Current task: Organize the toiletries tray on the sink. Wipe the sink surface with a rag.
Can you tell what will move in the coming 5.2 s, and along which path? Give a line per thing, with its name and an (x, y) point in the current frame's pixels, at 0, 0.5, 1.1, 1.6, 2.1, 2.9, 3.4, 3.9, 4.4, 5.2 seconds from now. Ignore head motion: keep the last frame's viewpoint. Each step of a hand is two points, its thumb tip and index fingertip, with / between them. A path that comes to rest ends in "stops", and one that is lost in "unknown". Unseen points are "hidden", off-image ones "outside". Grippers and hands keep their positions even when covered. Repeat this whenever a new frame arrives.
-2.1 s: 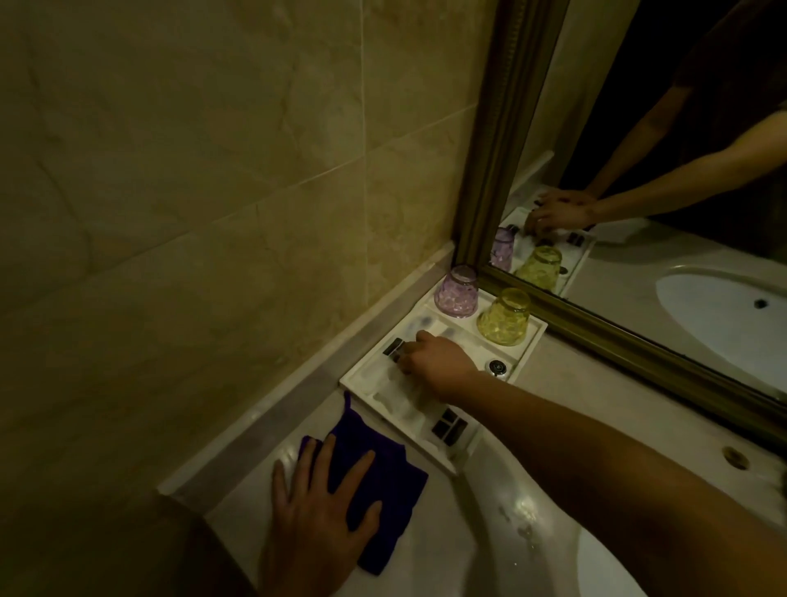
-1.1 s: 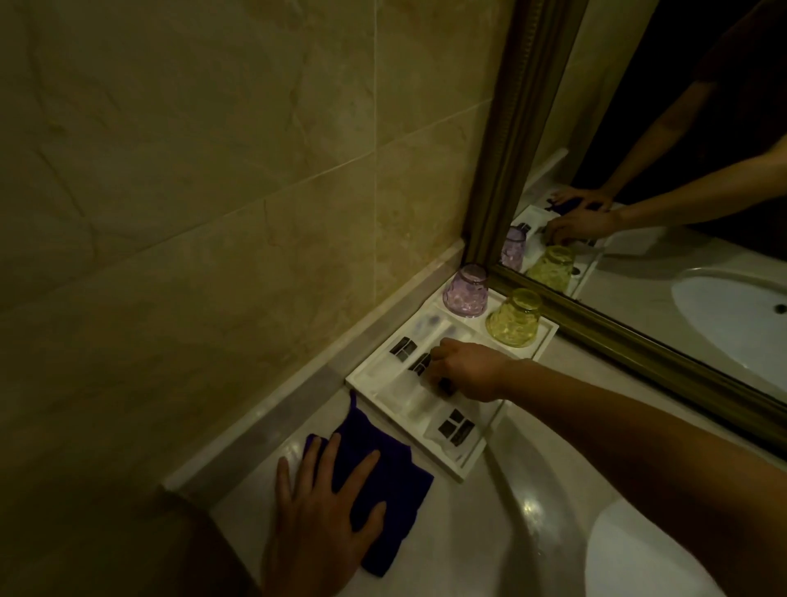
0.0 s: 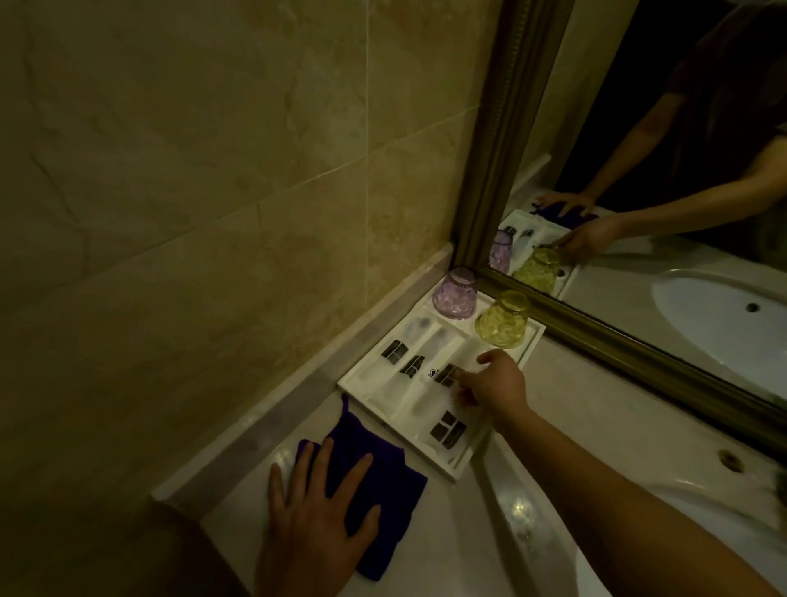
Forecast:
purple rag: (366, 490) (366, 490) (366, 490) (366, 490) (366, 490) (366, 490) (366, 490) (364, 488) (350, 466) outside
left hand: (377, 522)/(369, 466) (377, 523)/(368, 467) (377, 524)/(370, 472) (379, 526)/(370, 470) (376, 518)/(369, 466) (376, 517)/(367, 467) (374, 511)/(364, 458) (352, 495)/(349, 460) (310, 486)/(311, 454) outside/(381, 543)
right hand: (457, 372)/(476, 365) (438, 366)/(434, 362) (396, 415)/(391, 404) (415, 384)/(415, 352) (508, 380)/(496, 368) (446, 416)/(458, 394) (435, 420)/(437, 399) (422, 458)/(426, 432) (342, 494)/(346, 454) outside

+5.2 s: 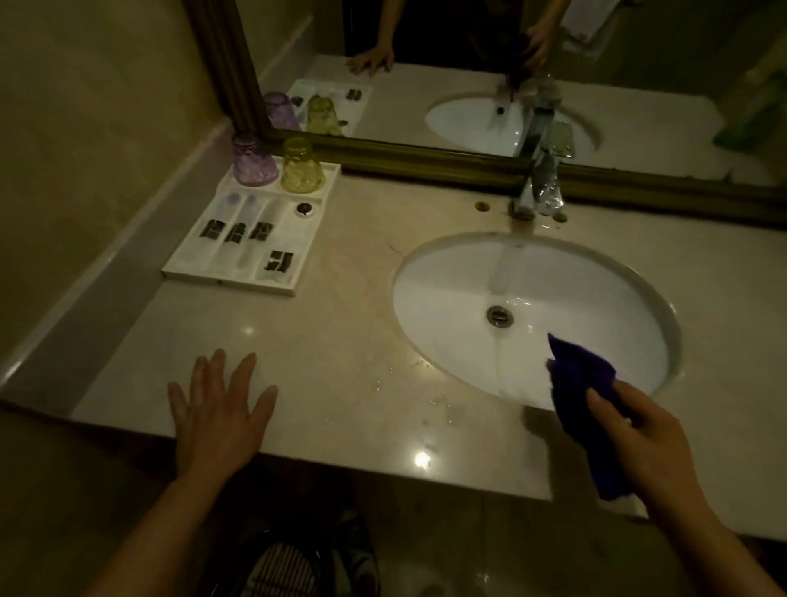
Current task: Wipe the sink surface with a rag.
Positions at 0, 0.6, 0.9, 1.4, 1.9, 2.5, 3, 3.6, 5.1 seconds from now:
purple rag: (588, 412) (466, 411) (477, 405) (470, 391) (412, 396) (365, 415) (374, 390) (393, 344) (321, 339)
left hand: (268, 386)/(247, 355) (269, 388)/(247, 357) (265, 390)/(247, 354) (250, 365)/(248, 332) (246, 367)/(239, 342) (245, 365)/(238, 335) (243, 365)/(237, 334) stops
right hand: (591, 388)/(583, 379) (451, 433)/(457, 395) (467, 433)/(473, 396) (438, 406)/(471, 373) (371, 425)/(402, 382) (328, 461)/(357, 406) (350, 428)/(370, 379) (358, 362)/(391, 324) (303, 371)/(297, 335)

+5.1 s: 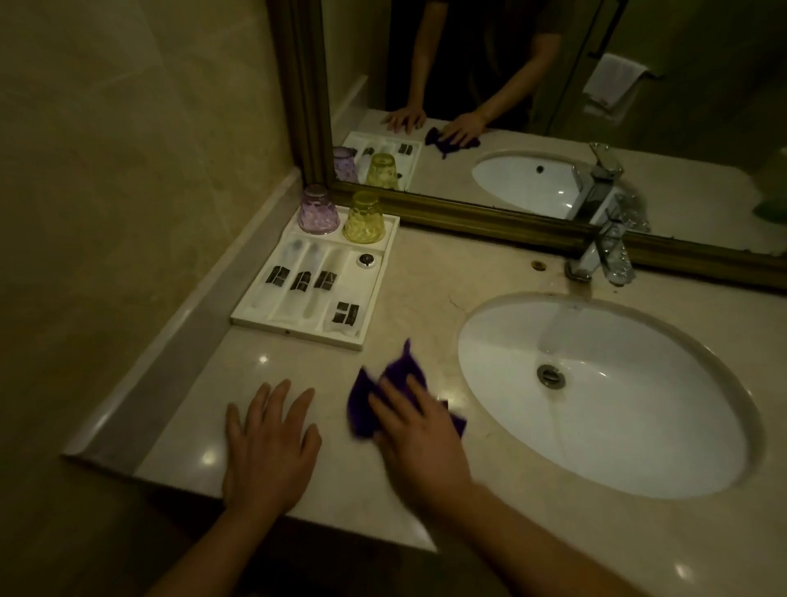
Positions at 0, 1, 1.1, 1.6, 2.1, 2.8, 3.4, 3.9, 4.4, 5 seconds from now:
purple rag: (393, 400) (424, 316) (416, 325) (484, 422) (399, 478) (542, 488) (509, 462) (398, 436) (352, 447) (406, 438)
left hand: (311, 427)/(304, 395) (311, 427)/(305, 396) (312, 430)/(307, 396) (311, 427)/(305, 395) (304, 426)/(305, 396) (331, 440)/(335, 400) (334, 441)/(336, 404) (293, 425)/(294, 391) (283, 421)/(282, 387) (280, 424)/(281, 392)
right hand: (377, 435)/(370, 395) (391, 336)/(396, 311) (385, 353)/(388, 328) (463, 441)/(458, 411) (382, 525)/(381, 485) (527, 536)/(528, 491) (472, 485)/(482, 451) (391, 480)/(377, 448) (333, 496)/(321, 459) (392, 479)/(384, 446)

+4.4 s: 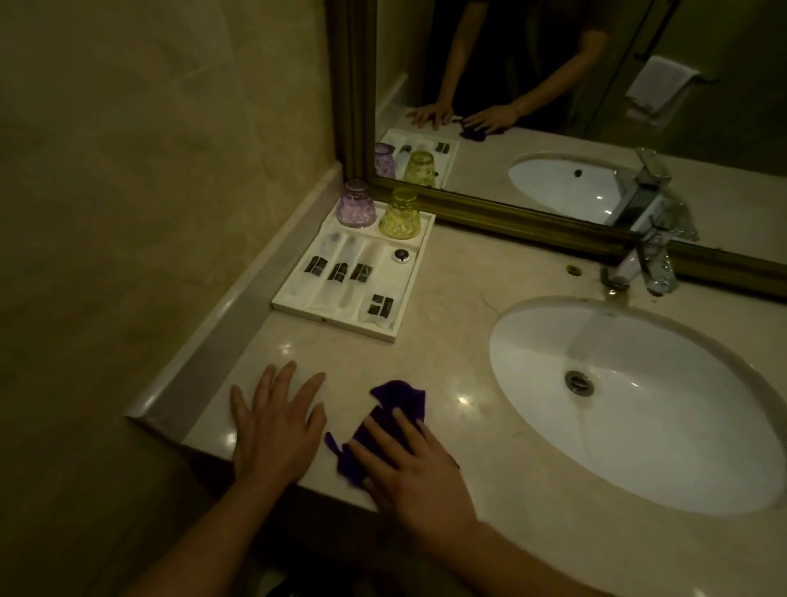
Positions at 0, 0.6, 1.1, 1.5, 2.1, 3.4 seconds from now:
purple rag: (384, 433) (436, 429) (497, 464) (457, 424) (399, 385) (316, 379)
left hand: (319, 404)/(318, 371) (316, 406)/(317, 376) (339, 407)/(342, 374) (315, 403)/(314, 370) (304, 402)/(298, 373) (291, 414)/(251, 367)
right hand: (364, 478)/(354, 443) (422, 468)/(414, 436) (481, 503)/(482, 464) (435, 456)/(432, 423) (383, 424)/(378, 388) (346, 386)/(333, 351)

